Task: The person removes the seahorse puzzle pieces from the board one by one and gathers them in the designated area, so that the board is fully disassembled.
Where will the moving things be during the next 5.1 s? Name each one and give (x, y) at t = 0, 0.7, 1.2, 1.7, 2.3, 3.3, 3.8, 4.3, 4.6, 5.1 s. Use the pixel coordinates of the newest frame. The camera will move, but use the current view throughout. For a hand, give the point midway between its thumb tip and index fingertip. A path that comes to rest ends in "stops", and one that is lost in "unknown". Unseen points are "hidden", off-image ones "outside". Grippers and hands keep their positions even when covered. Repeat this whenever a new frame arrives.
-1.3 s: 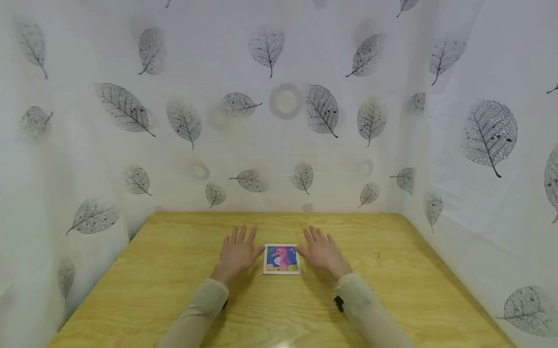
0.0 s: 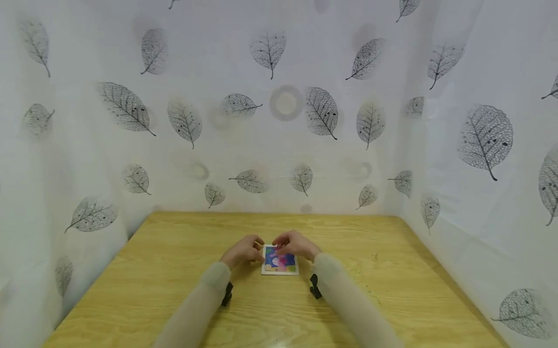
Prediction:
light blue corner puzzle piece: (269, 250) (269, 250) (269, 250) (269, 250) (268, 250) (269, 249) (269, 248) (270, 245) (274, 241) (287, 242)
right hand: (274, 250) (269, 250) (269, 252) (268, 252) (269, 252) (270, 251) (269, 248) (271, 243) (275, 239) (288, 238)

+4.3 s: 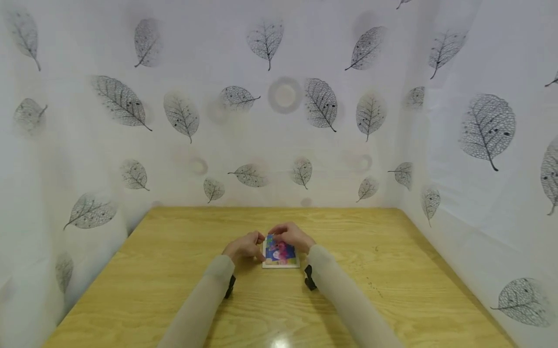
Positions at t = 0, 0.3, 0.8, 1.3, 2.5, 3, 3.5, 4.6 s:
light blue corner puzzle piece: (270, 240) (274, 236) (287, 237) (297, 238) (303, 236) (304, 237) (304, 237) hidden
right hand: (271, 237) (275, 233) (288, 233) (298, 238) (304, 236) (304, 237) (304, 234) (279, 243)

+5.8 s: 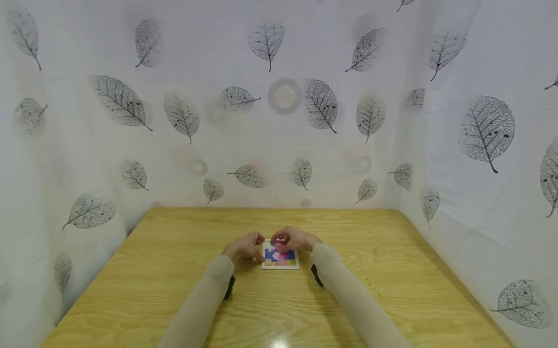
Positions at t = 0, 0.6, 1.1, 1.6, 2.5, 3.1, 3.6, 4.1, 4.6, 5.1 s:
pink seahorse head puzzle piece: (279, 245) (278, 243) (277, 241) (279, 236) (292, 237) (305, 232) (312, 233) stops
right hand: (274, 248) (275, 244) (275, 243) (278, 238) (292, 234) (304, 231) (311, 233) stops

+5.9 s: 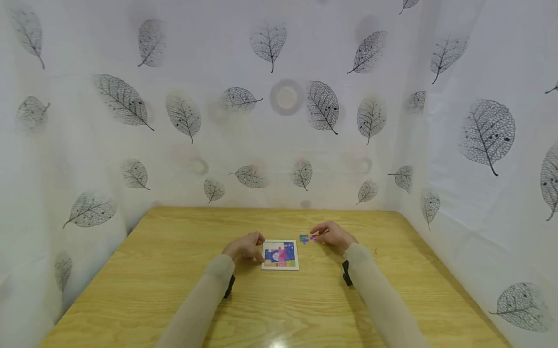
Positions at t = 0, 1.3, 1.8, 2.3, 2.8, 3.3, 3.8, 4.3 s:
right hand: (313, 237) (291, 246) (286, 249) (286, 250) (286, 251) (287, 250) (285, 245) (287, 240)

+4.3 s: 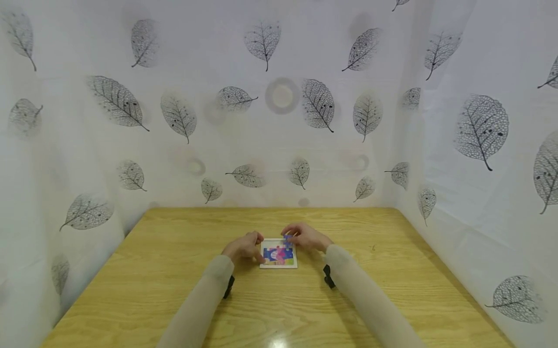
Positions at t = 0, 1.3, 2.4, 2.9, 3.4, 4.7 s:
dark blue corner puzzle piece with bubbles: (288, 239) (307, 232) (321, 232) (328, 234) stops
right hand: (284, 238) (305, 229) (321, 230) (329, 231) (328, 233) (326, 236)

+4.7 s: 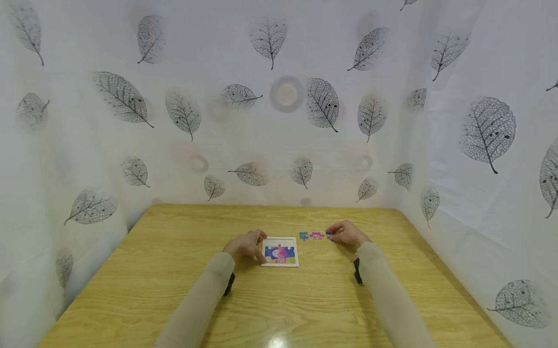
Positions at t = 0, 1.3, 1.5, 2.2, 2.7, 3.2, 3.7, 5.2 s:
right hand: (328, 236) (309, 236) (301, 239) (285, 242) (275, 243) (271, 247) (271, 250) (272, 241)

